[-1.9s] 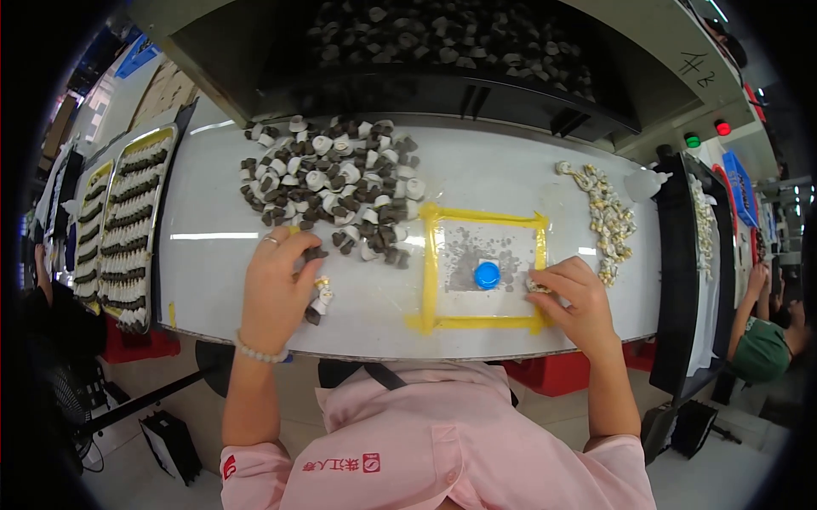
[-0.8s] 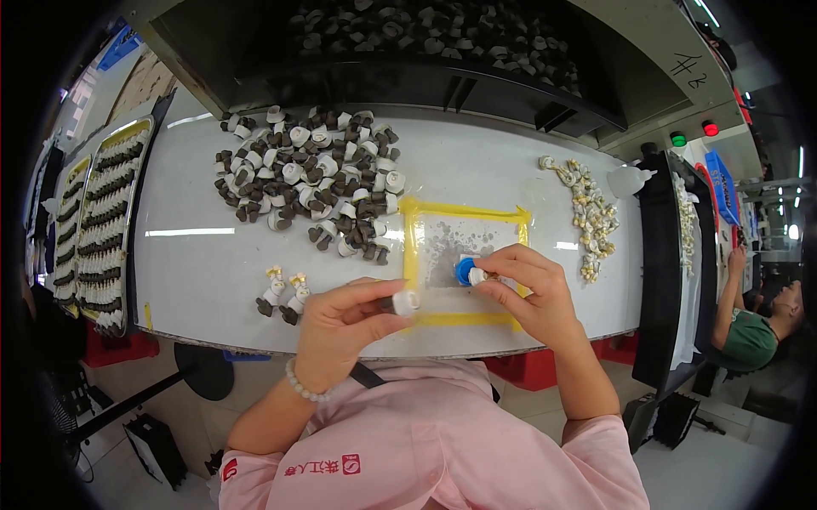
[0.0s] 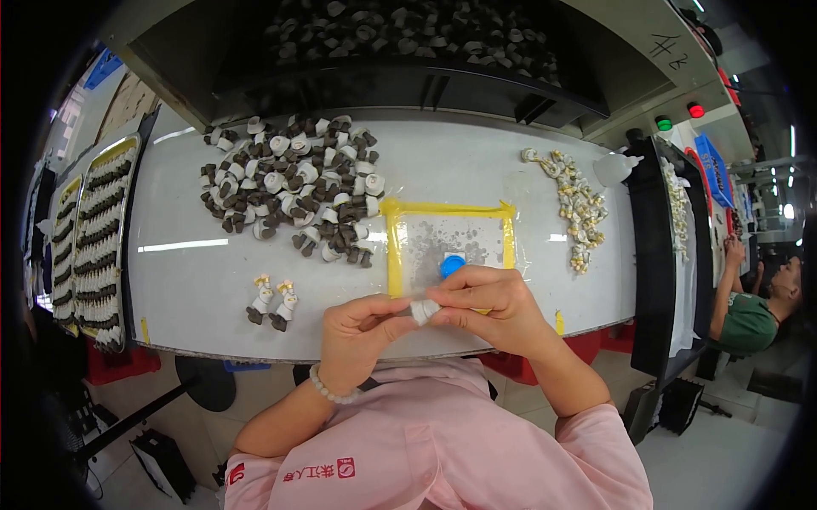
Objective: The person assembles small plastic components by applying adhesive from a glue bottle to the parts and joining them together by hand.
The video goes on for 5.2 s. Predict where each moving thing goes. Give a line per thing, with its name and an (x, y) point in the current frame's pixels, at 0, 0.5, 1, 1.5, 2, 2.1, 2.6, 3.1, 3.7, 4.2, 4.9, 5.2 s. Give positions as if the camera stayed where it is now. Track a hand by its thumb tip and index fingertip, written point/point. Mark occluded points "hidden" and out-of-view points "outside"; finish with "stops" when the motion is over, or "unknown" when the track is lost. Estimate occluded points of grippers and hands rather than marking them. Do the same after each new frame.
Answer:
white and brown figurine body: (416, 311) (215, 288) (246, 298) (244, 299) (242, 301) (242, 301) (242, 301) (242, 301) (242, 301) (242, 301) hidden hidden
white and gold figurine head: (434, 306) (222, 271) (249, 280) (246, 279) (244, 279) (244, 279) (244, 279) (244, 279) (244, 279) (244, 279) hidden hidden
white and brown figurine body: hidden hidden hidden (264, 231) (358, 294) (382, 302) (410, 308) (418, 304) (382, 313) (252, 298) hidden hidden
white and gold figurine head: hidden hidden (519, 249) (502, 268) (494, 270) (475, 272) (456, 266) (442, 302) (408, 299) (251, 278) hidden hidden
left hand: (406, 324)/(407, 299) (220, 308)/(206, 292) (245, 300)/(229, 288) (270, 241)/(260, 222) (347, 309)/(348, 278) (370, 314)/(370, 288) (396, 320)/(402, 295) (403, 316)/(408, 292) (381, 339)/(375, 308) (240, 313)/(226, 297) (298, 321)/(258, 288) (305, 318)/(267, 284)
right hand: (437, 322)/(427, 296) (557, 180)/(557, 159) (520, 261)/(513, 235) (503, 276)/(501, 263) (495, 282)/(492, 265) (479, 282)/(474, 264) (464, 280)/(454, 260) (447, 315)/(435, 287) (439, 319)/(425, 284) (349, 327)/(327, 299) (307, 316)/(286, 295) (313, 311)/(302, 297)

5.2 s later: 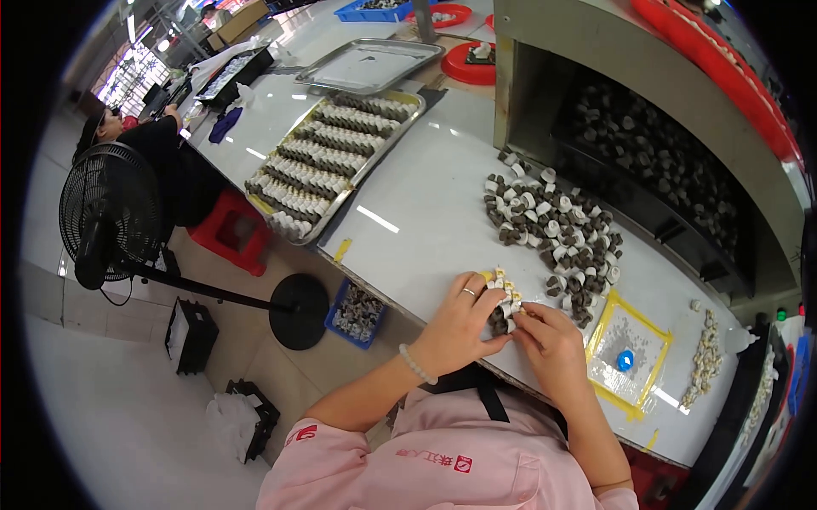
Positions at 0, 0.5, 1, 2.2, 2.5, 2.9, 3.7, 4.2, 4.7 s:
assembled white, brown and gold figurine: (506, 315) (505, 312) (416, 185) (407, 104) (403, 103) hidden hidden hidden hidden
assembled white, brown and gold figurine: (507, 302) (504, 302) (410, 176) hidden hidden hidden hidden hidden hidden
empty metal tray with white liner: (370, 65) (370, 65) (370, 65) (370, 65) (370, 65) (370, 65) (370, 65) (365, 62) (358, 49)
left hand: (505, 335)/(503, 293) (502, 330)/(503, 294) (413, 201)/(399, 173) (409, 110)/(392, 99) (404, 110)/(388, 100) (382, 104)/(361, 93) (270, 215)/(280, 223) (269, 224)/(281, 218) (271, 230)/(280, 225)
right hand: (519, 333)/(519, 319) (522, 354)/(526, 321) (522, 360)/(522, 334) (522, 364)/(520, 341) (522, 363)/(520, 341) (523, 364)/(522, 343) (426, 83)/(427, 85) (414, 67)/(415, 77) (379, 50)/(379, 50)

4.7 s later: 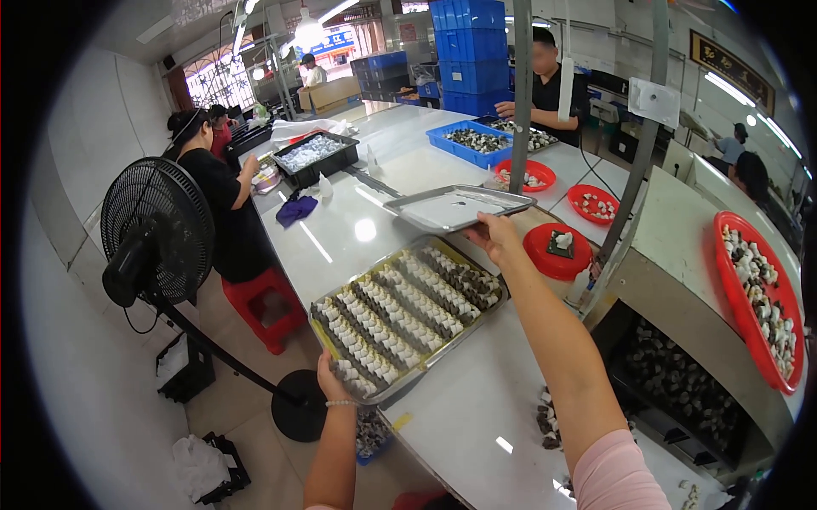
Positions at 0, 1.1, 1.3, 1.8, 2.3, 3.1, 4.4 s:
metal tray filled with figurines: (405, 310) (349, 249) (356, 245) stops
empty metal tray with white liner: (460, 207) (420, 428) (416, 424) (429, 381) (444, 366) (462, 394) (519, 438)
left hand: (325, 353)/(335, 351) (288, 268)/(297, 273) (273, 282)/(293, 286) (327, 397)/(328, 381) (376, 424)/(354, 394) (450, 436)/(461, 417) (572, 370)/(566, 353)
right hand: (478, 214)/(478, 214) (586, 500)/(573, 470) (575, 472)/(559, 442) (530, 374)/(519, 366) (633, 489)/(631, 464) outside outside

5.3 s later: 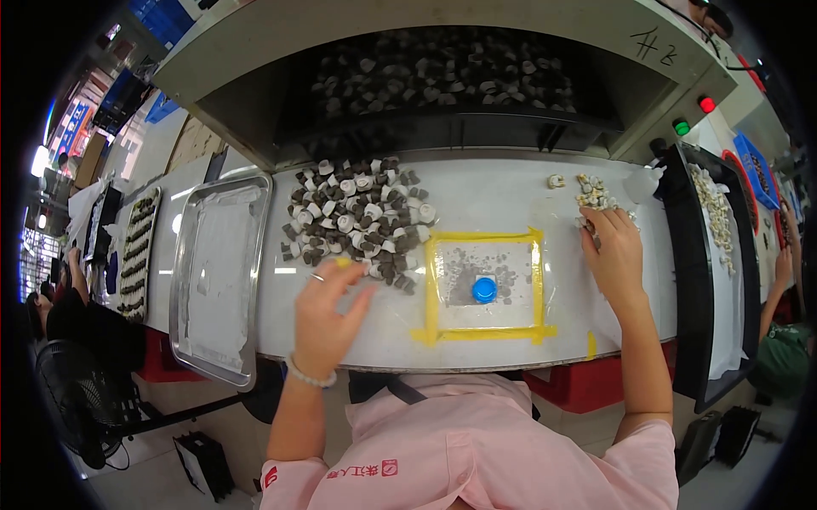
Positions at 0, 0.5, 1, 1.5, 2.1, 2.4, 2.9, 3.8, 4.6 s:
white and brown figurine body: (368, 269) (409, 292) (436, 313) (446, 317) (452, 316) (450, 317) (450, 326) (326, 316) (326, 316)
white and gold figurine head: (586, 224) (533, 281) (506, 292) (478, 286) (476, 301) (460, 313) (466, 323) hidden (331, 297)
white and gold figurine head: hidden hidden hidden hidden hidden hidden hidden (528, 267) (484, 286)
left hand: (368, 284)/(360, 261) (411, 305)/(401, 284) (435, 329)/(430, 301) (433, 326)/(438, 306) (438, 323)/(441, 306) (437, 325)/(443, 308) (433, 332)/(437, 318) (398, 287)/(384, 263) (423, 332)/(421, 304)
right hand: (587, 234)/(584, 217) (543, 298)/(531, 281) (515, 304)/(511, 286) (496, 298)/(483, 283) (493, 314)/(485, 292) (476, 328)/(465, 303) (484, 318)/(476, 299) (542, 280)/(529, 262) (498, 296)/(489, 282)

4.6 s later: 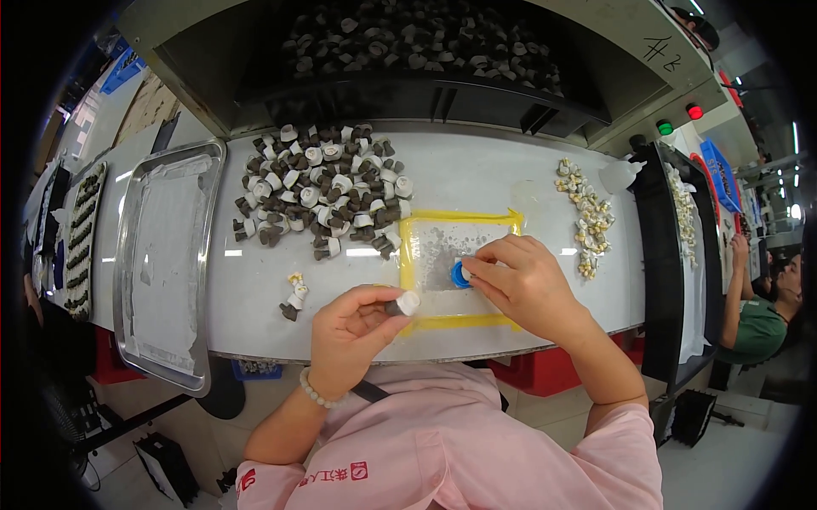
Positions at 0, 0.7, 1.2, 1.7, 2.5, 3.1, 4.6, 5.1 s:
white and brown figurine body: (402, 305) (431, 302) (436, 311) (398, 320) (349, 315) (310, 310) stops
white and gold figurine head: (468, 270) (470, 284) (451, 305) (413, 308) (358, 297) (316, 287) stops
white and brown figurine body: hidden hidden hidden hidden (329, 247) (405, 311) (440, 308) (400, 321)
white and gold figurine head: hidden hidden hidden hidden (508, 253) (509, 263) (454, 302) (420, 310)
left hand: (401, 321)/(398, 289) (419, 316)/(423, 290) (425, 322)/(429, 298) (393, 338)/(388, 318) (330, 275)/(322, 244) (405, 320)/(406, 298) (425, 316)/(431, 296) (400, 340)/(396, 311)
right hand: (479, 281)/(471, 266) (478, 296)/(470, 273) (460, 317)/(448, 294) (506, 264)/(499, 247) (525, 259)/(514, 244) (512, 274)/(510, 256) (459, 320)/(449, 295) (552, 239)/(552, 226)

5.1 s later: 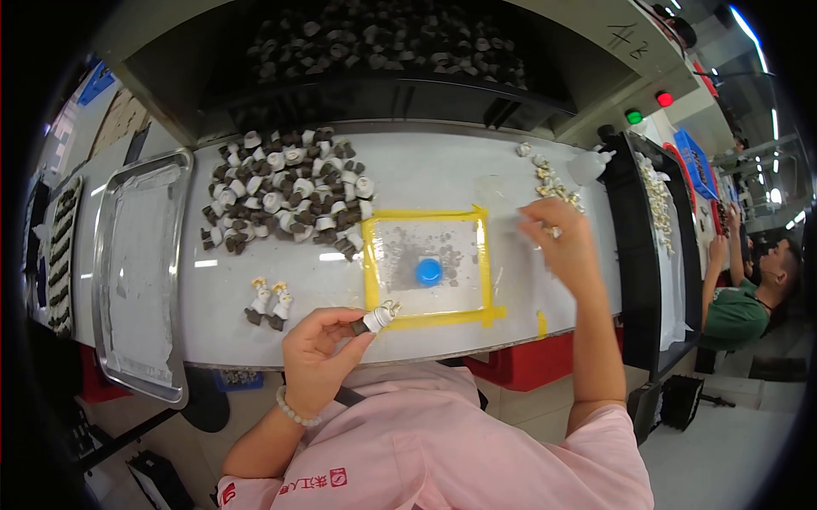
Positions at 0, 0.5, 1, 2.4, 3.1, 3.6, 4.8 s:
white and brown figurine body: (369, 323) (396, 331) (396, 325) (399, 329) (402, 335) (400, 331) (395, 329)
white and gold figurine head: (388, 310) (413, 317) (411, 321) (420, 336) (422, 339) (421, 336) (417, 332)
left hand: (370, 341)/(365, 312) (383, 344)/(387, 333) (386, 342)/(388, 335) (393, 349)/(391, 320) (398, 350)/(395, 327) (394, 345)/(399, 320) (394, 342)/(395, 315)
right hand: (521, 233)/(521, 221) (420, 338)/(406, 305) (418, 342)/(403, 311) (427, 340)/(422, 319) (427, 349)/(416, 325) (422, 351)/(413, 318) (419, 343)/(410, 315)

